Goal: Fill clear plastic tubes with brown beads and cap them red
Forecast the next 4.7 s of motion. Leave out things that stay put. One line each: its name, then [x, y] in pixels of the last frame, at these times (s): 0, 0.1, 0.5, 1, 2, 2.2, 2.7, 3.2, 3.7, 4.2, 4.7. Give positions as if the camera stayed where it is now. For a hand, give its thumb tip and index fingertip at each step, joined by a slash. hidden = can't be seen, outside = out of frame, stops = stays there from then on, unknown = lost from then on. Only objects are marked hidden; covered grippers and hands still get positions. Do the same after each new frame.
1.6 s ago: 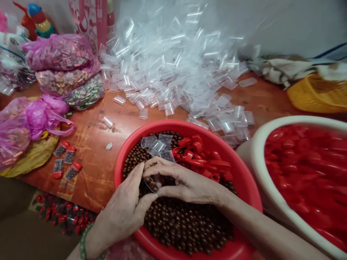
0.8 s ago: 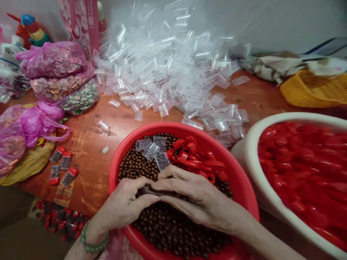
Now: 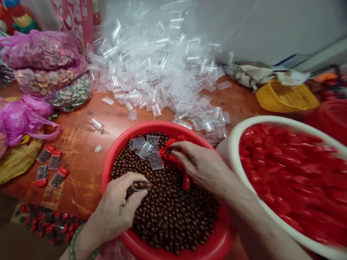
clear plastic tube: [139, 187] [144, 193] [148, 190] [148, 186] [148, 186] [147, 187] [146, 185] [138, 188] [136, 188] [128, 210] hidden
red plastic cap: hidden hidden hidden [183, 175] [166, 171] [153, 180] [151, 179] [141, 179] [137, 180] [129, 200] hidden
left hand: [145, 193]/[150, 190] [148, 196]/[156, 195] [158, 195]/[162, 191] [161, 193]/[160, 186] [160, 194]/[161, 186] [158, 196]/[160, 189] [156, 191]/[159, 185] [153, 196]/[162, 184] [157, 192]/[164, 183] [131, 203]/[141, 217] [61, 246]/[60, 232]
right hand: [174, 153]/[168, 151] [187, 153]/[181, 154] [182, 163]/[177, 163] [188, 171]/[189, 163] [169, 176]/[157, 165] [160, 185]/[149, 181] [159, 181]/[150, 178] [144, 187]/[138, 181] [138, 194]/[134, 174] [143, 209]/[137, 174] [149, 155]/[144, 153]

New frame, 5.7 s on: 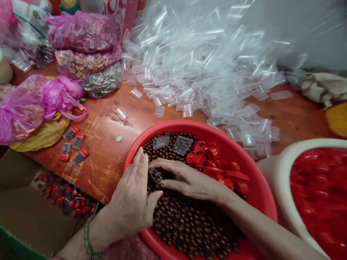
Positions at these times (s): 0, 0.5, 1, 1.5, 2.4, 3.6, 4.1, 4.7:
clear plastic tube: [156, 176] [165, 180] [166, 180] [164, 181] [171, 189] [169, 184] [173, 184] [186, 197]
red plastic cap: hidden hidden hidden hidden hidden hidden [218, 169] [243, 206]
clear plastic tube: [187, 175] [191, 183] [192, 184] [184, 179] [183, 171] stops
left hand: [156, 192]/[149, 156] [174, 187]/[177, 170] [171, 188]/[175, 183] [172, 189]/[174, 187] [197, 204]/[183, 188] [182, 193]/[178, 187] [188, 196]/[190, 189] [197, 212]/[203, 209]
right hand: [158, 181]/[145, 169] [174, 188]/[163, 179] [170, 191]/[168, 183] [168, 191]/[176, 187] [190, 206]/[183, 202] [223, 197]/[214, 182] [219, 176]/[213, 170] [237, 211]/[235, 193]

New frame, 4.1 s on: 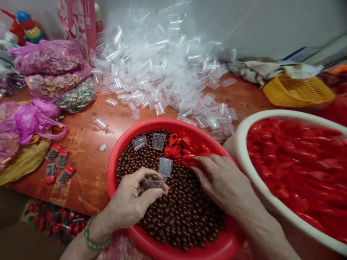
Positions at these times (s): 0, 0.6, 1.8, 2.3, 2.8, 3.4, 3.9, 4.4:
clear plastic tube: [152, 183] [164, 192] [140, 179] [142, 180] [154, 181] [147, 181] [146, 185] [144, 180]
red plastic cap: [193, 160] [204, 189] [166, 185] [181, 183] [186, 171] hidden hidden [177, 171]
left hand: [165, 191]/[167, 185] [175, 205]/[179, 201] [161, 184]/[154, 181] [161, 191]/[158, 186] [166, 195]/[170, 186] [156, 186]/[162, 180] [160, 190]/[165, 189] [160, 191]/[164, 185]
right hand: [195, 166]/[190, 161] [201, 195]/[196, 179] [173, 195]/[165, 180] [180, 187]/[171, 171] [186, 177]/[180, 163] [157, 204]/[157, 213] [154, 189]/[145, 189] [175, 173]/[165, 163]

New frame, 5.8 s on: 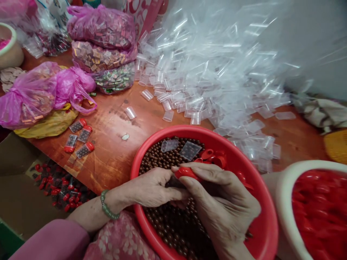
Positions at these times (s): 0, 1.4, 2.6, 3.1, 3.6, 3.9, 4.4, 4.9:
clear plastic tube: [176, 183] [174, 183] [82, 195] [104, 184] [64, 199] hidden hidden hidden
red plastic cap: [185, 173] [177, 169] [79, 181] [100, 169] [67, 190] hidden hidden hidden
red plastic cap: hidden hidden hidden hidden [196, 189] [210, 194] [226, 194] [224, 196]
left hand: [211, 206]/[188, 204] [173, 156]/[181, 170] [71, 172]/[94, 187] [89, 164]/[114, 173] [67, 189]/[70, 183] [109, 162]/[107, 156] [192, 183]/[189, 181] [180, 169]/[179, 171]
right hand: [179, 179]/[192, 175] [164, 184]/[176, 161] unknown

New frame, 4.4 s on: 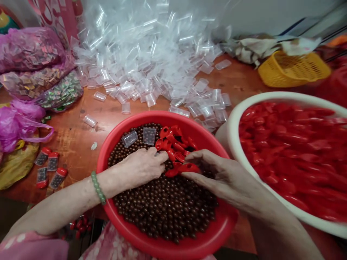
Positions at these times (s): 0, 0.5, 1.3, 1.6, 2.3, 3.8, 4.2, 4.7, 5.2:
clear plastic tube: hidden hidden [165, 189] [162, 183] hidden [171, 176] [171, 175] [169, 168] [171, 177]
red plastic cap: [183, 170] [182, 172] [193, 169] [195, 169] [198, 167] [196, 161] [189, 163] [193, 167] [191, 164]
left hand: [159, 170]/[158, 169] [145, 162]/[147, 163] [167, 203]/[179, 196] [166, 194]/[171, 183] [164, 187]/[159, 190] [191, 205]/[178, 179] [182, 200]/[181, 175] [182, 192]/[176, 168] [181, 201]/[181, 179]
right hand: [181, 172]/[181, 162] [181, 174]/[180, 165] [193, 172]/[192, 164] [196, 172]/[195, 166] [200, 171]/[200, 165] [197, 160]/[188, 146] [188, 168]/[182, 158] [192, 171]/[183, 165] [175, 173]/[163, 169]

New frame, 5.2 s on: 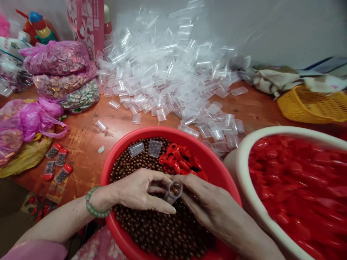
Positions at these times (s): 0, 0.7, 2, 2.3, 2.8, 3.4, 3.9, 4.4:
clear plastic tube: [173, 192] [171, 184] [161, 177] [159, 175] [159, 178] [155, 195] hidden hidden
red plastic cap: [195, 183] [193, 177] [171, 169] [165, 166] [164, 169] [157, 182] [97, 214] hidden
clear plastic tube: [136, 149] [136, 149] [136, 149] [136, 149] [136, 149] [136, 149] [136, 149] [137, 159]
left hand: [180, 217]/[183, 196] [178, 192]/[183, 190] [168, 187]/[174, 186] [171, 185]/[172, 182] [176, 186]/[170, 189] [155, 172]/[159, 184] [100, 193]/[114, 187] unknown
right hand: [178, 189]/[166, 183] [192, 179]/[195, 172] [169, 171]/[174, 168] [157, 182]/[165, 164] [156, 181]/[162, 162] [147, 192]/[148, 175] [144, 179]/[138, 165] [143, 157]/[135, 155]

